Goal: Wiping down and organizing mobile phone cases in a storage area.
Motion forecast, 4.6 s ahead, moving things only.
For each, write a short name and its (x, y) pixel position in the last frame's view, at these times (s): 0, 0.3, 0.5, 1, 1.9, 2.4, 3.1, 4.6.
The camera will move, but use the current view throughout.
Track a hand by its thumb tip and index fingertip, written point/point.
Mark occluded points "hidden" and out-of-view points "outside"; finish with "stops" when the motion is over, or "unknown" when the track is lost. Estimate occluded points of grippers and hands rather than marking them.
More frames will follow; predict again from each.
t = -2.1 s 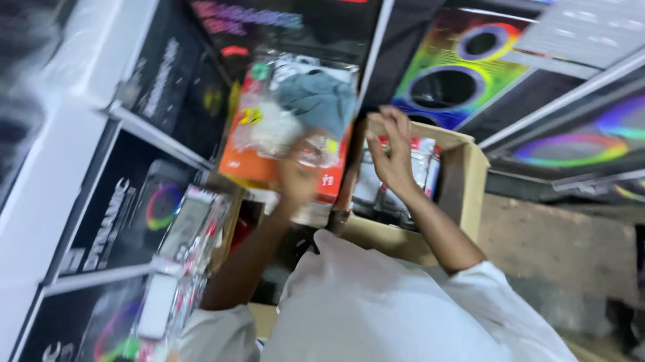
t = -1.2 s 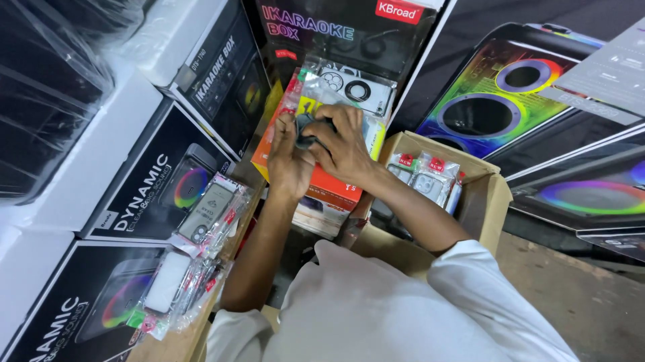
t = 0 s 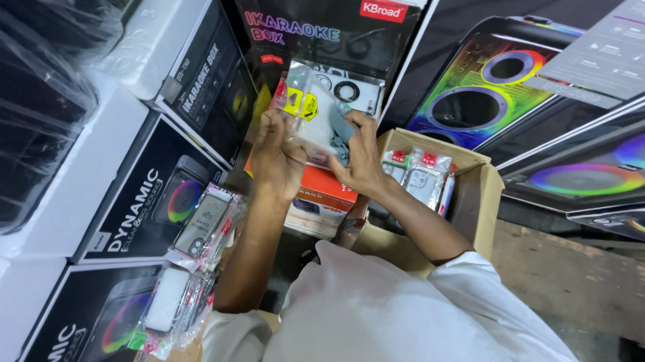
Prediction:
grey-blue cloth: (343, 136) (357, 141) (359, 126) (350, 122) (339, 130) (374, 114) (337, 198) (336, 177)
bagged clear phone case with yellow end labels: (317, 123) (319, 147) (329, 153) (344, 167) (333, 177) (327, 166) (318, 152) (356, 172)
left hand: (269, 117)/(274, 119) (250, 118)/(281, 91) (273, 132)/(306, 123) (290, 142)/(335, 129) (309, 149)/(333, 139) (292, 146)/(320, 143) (282, 126)/(315, 114) (294, 172)/(316, 179)
right hand: (323, 148)/(334, 120) (334, 161)/(338, 142) (337, 134)/(358, 127) (357, 124)/(350, 115) (337, 134)/(336, 117) (373, 114)/(367, 103) (328, 216)/(334, 187) (309, 190)/(311, 180)

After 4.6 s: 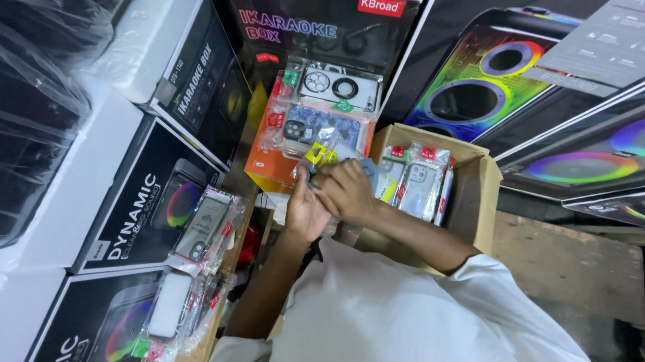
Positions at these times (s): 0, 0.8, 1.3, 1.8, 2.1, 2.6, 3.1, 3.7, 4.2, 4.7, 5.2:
grey-blue cloth: (338, 176) (299, 123) (321, 128) (321, 128) (321, 128) (321, 128) (321, 128) (321, 128) (297, 125) (310, 131) (355, 148)
bagged clear phone case with yellow end labels: (358, 171) (303, 199) (346, 182) (475, 203) (459, 204) (415, 198) (403, 200) stops
bagged blue patterned phone case: (322, 129) (322, 129) (322, 129) (322, 129) (322, 129) (322, 129) (322, 129) (322, 129) (315, 145) (357, 154) (351, 163)
left hand: (296, 171)/(318, 178) (238, 200)/(267, 180) (271, 165)/(316, 166) (452, 216)/(434, 186) (433, 214)/(422, 191) (417, 221)/(415, 193) (417, 224)/(423, 191) (320, 149)/(301, 143) (279, 144)/(279, 147) (289, 153)/(296, 160) (318, 155)/(317, 143)
right hand: (312, 189)/(313, 179) (287, 133)/(289, 123) (364, 202)/(362, 172) (447, 234)/(461, 215) (441, 228)/(453, 211) (435, 214)/(439, 188) (435, 216)/(441, 190) (406, 172)/(405, 154) (320, 147)/(312, 116) (325, 166)/(312, 152) (351, 196)/(366, 164)

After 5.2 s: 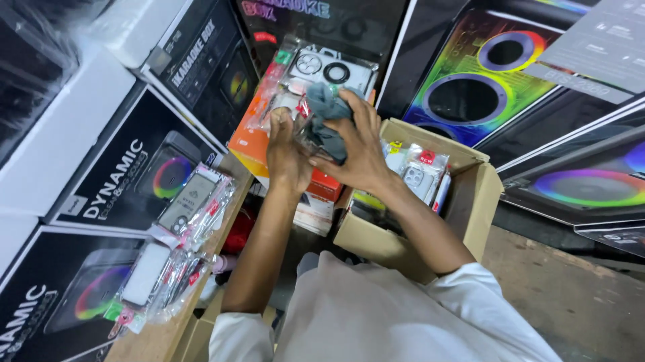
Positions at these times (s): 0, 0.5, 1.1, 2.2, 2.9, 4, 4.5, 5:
grey-blue cloth: (328, 119) (374, 129) (377, 119) (385, 129) (387, 121) (368, 159) (410, 113) (319, 174)
bagged blue patterned phone case: (328, 139) (345, 153) (368, 168) (394, 174) (399, 143) (348, 119) (362, 113) (360, 178)
left hand: (282, 117)/(285, 108) (309, 119)/(317, 109) (326, 131)/(375, 126) (355, 121)/(376, 103) (365, 94)/(406, 100) (303, 82)/(347, 79) (311, 122)/(322, 110) (295, 187)/(311, 181)
right hand: (307, 156)/(323, 123) (363, 144)/(374, 125) (384, 127)/(379, 105) (400, 137)/(395, 126) (392, 137)/(391, 123) (349, 193)/(358, 177) (394, 124)/(413, 114) (304, 212)/(305, 188)

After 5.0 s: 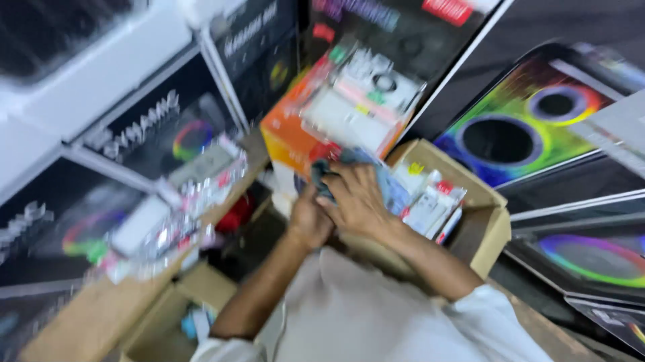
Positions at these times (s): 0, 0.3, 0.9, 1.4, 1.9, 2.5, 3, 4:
grey-blue cloth: (338, 173) (319, 102) (334, 111) (334, 111) (334, 111) (313, 98) (321, 105) (335, 101)
bagged blue patterned phone case: (378, 186) (298, 200) (442, 244) (438, 226) (432, 204) stops
bagged clear phone case with barcode sticker: (345, 121) (345, 121) (345, 121) (345, 121) (345, 121) (345, 121) (320, 108) (354, 115)
left hand: (312, 177)/(329, 176) (229, 201)/(249, 181) (433, 237)/(412, 207) (416, 231)/(429, 218) (367, 172)/(366, 171) (286, 103)/(283, 102) (284, 97)/(283, 106) (318, 103)/(323, 80)
right hand: (317, 202)/(323, 180) (313, 124)/(311, 90) (449, 243)/(467, 227) (434, 243)/(455, 216) (446, 217)/(469, 192) (313, 122)/(313, 81) (337, 125)/(334, 111) (330, 119)/(328, 108)

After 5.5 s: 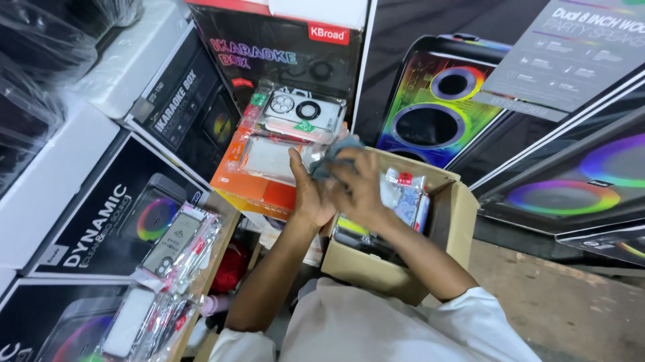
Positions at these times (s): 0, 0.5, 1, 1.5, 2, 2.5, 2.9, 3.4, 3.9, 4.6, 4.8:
grey-blue cloth: (338, 158) (356, 157) (399, 156) (366, 189) (419, 158) (362, 144) (362, 153) (344, 162) (352, 152) (350, 161) (342, 171)
bagged clear phone case with barcode sticker: (338, 181) (346, 191) (334, 162) (332, 158) (351, 158) (359, 196) (358, 198) (342, 184) (349, 200) (349, 201) (340, 186)
left hand: (287, 154)/(337, 147) (317, 150)/(340, 149) (280, 131)/(306, 122) (291, 118)/(328, 110) (306, 127)/(332, 114) (292, 164)/(345, 151) (308, 149)/(356, 141) (301, 158)/(341, 156) (298, 159)/(345, 153) (296, 160)/(346, 156) (284, 148)/(339, 162)
right hand: (328, 181)/(324, 169) (347, 167)/(347, 165) (389, 158)/(390, 153) (345, 218)/(354, 196) (390, 163)/(419, 152) (363, 150)/(357, 146) (361, 160)/(355, 150) (340, 176)/(331, 165) (352, 162)/(343, 156) (349, 172)/(340, 162) (339, 194)/(335, 195)

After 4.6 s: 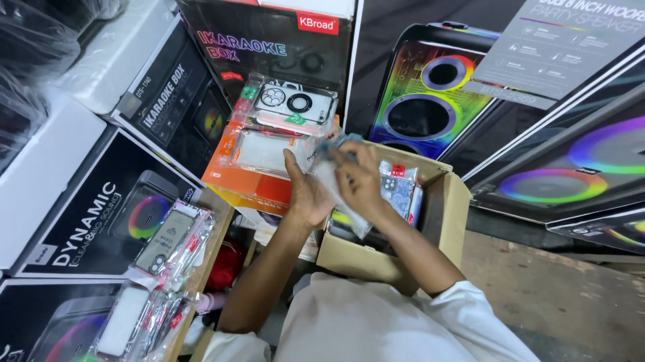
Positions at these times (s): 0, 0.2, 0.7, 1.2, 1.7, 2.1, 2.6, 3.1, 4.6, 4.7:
grey-blue cloth: (338, 151) (330, 161) (340, 171) (346, 160) (331, 176) (265, 135) (308, 136) stops
bagged clear phone case with barcode sticker: (338, 191) (328, 176) (312, 154) (306, 174) (265, 181) (237, 218) (367, 191) (380, 197) (363, 196) (363, 193)
left hand: (280, 152)/(332, 146) (267, 140)/(325, 152) (248, 143)/(296, 131) (286, 179)/(289, 135) (230, 184)/(232, 146) (192, 227)/(199, 205) (339, 199)/(340, 182) (376, 194)/(364, 180) (370, 229)/(374, 190) (372, 224)/(373, 188)
right hand: (335, 162)/(326, 152) (326, 184)/(323, 186) (332, 191)/(319, 180) (337, 169)/(339, 169) (329, 180)/(322, 168) (261, 152)/(258, 121) (381, 219)/(385, 191) (382, 220)/(398, 202) (395, 228)/(394, 207) (394, 220)/(393, 201)

